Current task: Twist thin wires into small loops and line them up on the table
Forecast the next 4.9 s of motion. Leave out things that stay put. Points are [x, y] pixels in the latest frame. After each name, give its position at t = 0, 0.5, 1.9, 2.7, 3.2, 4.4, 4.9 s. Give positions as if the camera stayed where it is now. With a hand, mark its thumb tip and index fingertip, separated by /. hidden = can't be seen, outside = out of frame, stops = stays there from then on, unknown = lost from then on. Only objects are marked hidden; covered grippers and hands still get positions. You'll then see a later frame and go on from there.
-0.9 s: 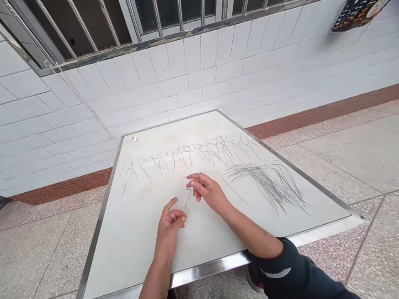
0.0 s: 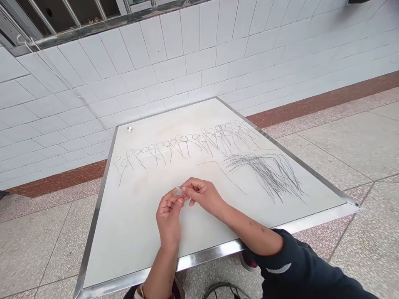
thin wire: [181, 193] [189, 199] [191, 191] [190, 188] [191, 188] [185, 197] [185, 197]
left hand: [180, 198]/[176, 190] [179, 198]/[175, 186] [186, 200]/[184, 186] [184, 202]/[181, 189] [176, 197]/[171, 185] [180, 197]/[174, 185] [183, 196]/[176, 185]
right hand: [183, 190]/[182, 193] [186, 184]/[184, 187] [193, 187]/[190, 191] [193, 185]/[190, 190] [194, 184]/[190, 188] [187, 198]/[183, 193] [188, 197]/[187, 196]

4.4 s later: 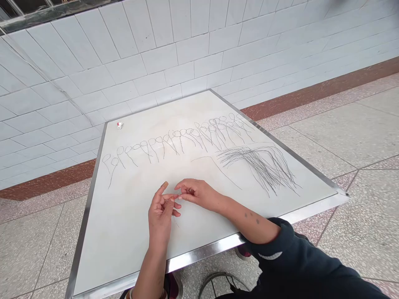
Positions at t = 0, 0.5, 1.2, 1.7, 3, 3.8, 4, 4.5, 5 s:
thin wire: [178, 196] [178, 196] [176, 196] [177, 196] [179, 196] [188, 191] [187, 190] [185, 188] [183, 187]
left hand: [173, 197]/[166, 184] [176, 195]/[168, 183] [173, 196]/[166, 183] [175, 195]/[169, 183] [175, 196]/[170, 182] [154, 190]/[156, 184] [157, 192]/[158, 184] [166, 196]/[165, 185] [166, 200]/[164, 183]
right hand: [180, 197]/[176, 192] [181, 195]/[180, 195] [182, 196]/[176, 193] [183, 194]/[178, 194] [185, 193]/[180, 196] [186, 186]/[186, 190] [186, 187]/[185, 190] [186, 187]/[183, 188] [187, 186]/[182, 189]

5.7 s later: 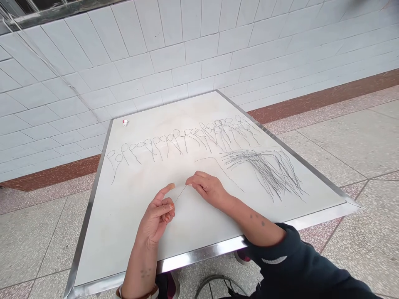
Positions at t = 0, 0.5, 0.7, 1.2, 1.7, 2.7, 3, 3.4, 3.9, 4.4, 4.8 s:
thin wire: [186, 186] [186, 184] [190, 180] [188, 185] [185, 189] [180, 194] [179, 196] [180, 195] [178, 197] [180, 194] [175, 192]
left hand: [174, 205]/[173, 186] [164, 198]/[163, 185] [155, 192]/[147, 180] [171, 198]/[172, 183] [171, 198]/[171, 182] [174, 195]/[171, 181] [173, 197]/[170, 182] [170, 196]/[168, 182] [166, 196]/[166, 182] [166, 195]/[165, 183] [151, 193]/[146, 180]
right hand: [193, 183]/[187, 185] [196, 181]/[189, 183] [195, 179]/[190, 182] [192, 184]/[187, 187] [188, 188]/[183, 189] [184, 199]/[181, 197] [184, 199]/[180, 198] [185, 197]/[182, 197] [185, 197]/[181, 199] [186, 195]/[183, 197] [196, 190]/[192, 194]

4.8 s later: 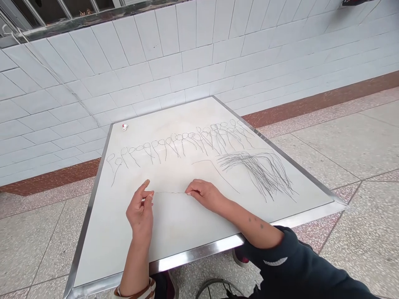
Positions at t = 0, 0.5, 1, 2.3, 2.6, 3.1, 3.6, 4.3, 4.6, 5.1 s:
thin wire: [172, 193] [172, 197] [179, 176] hidden [112, 163] stops
thin wire: hidden hidden hidden [203, 165] [203, 164] [175, 175] [171, 197] [170, 204] stops
left hand: [150, 194]/[145, 182] [159, 196]/[158, 181] [167, 190]/[158, 176] unknown
right hand: [193, 191]/[189, 196] [180, 204]/[178, 202] [195, 186]/[195, 189] [202, 174]/[204, 177] [195, 175]/[196, 179] [178, 178]/[176, 176] [172, 193]/[170, 198] [168, 202]/[166, 198] [168, 203]/[165, 199] [169, 198]/[169, 199]

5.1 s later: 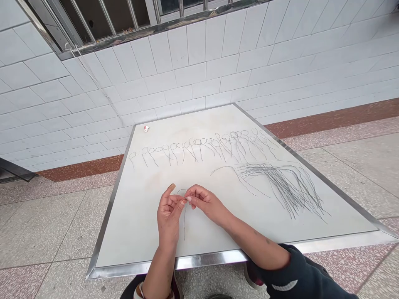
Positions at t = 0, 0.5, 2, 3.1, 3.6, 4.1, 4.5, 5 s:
thin wire: [186, 204] [190, 207] [200, 255] outside hidden outside hidden outside
left hand: [182, 200]/[174, 186] [183, 200]/[175, 185] [179, 238]/[177, 214] outside unknown
right hand: [188, 197]/[187, 198] [192, 191]/[187, 191] [186, 230]/[185, 236] outside unknown

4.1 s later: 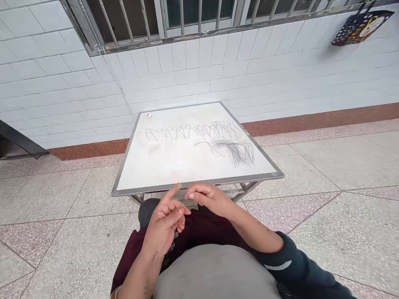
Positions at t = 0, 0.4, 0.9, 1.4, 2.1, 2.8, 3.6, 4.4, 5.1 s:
right hand: [190, 195]/[187, 200] [195, 201]/[190, 206] [203, 192]/[200, 198] [200, 195]/[198, 200] [195, 205]/[190, 198] [191, 209]/[187, 202] [191, 209]/[189, 210] [194, 204]/[188, 206] [193, 206]/[187, 206]

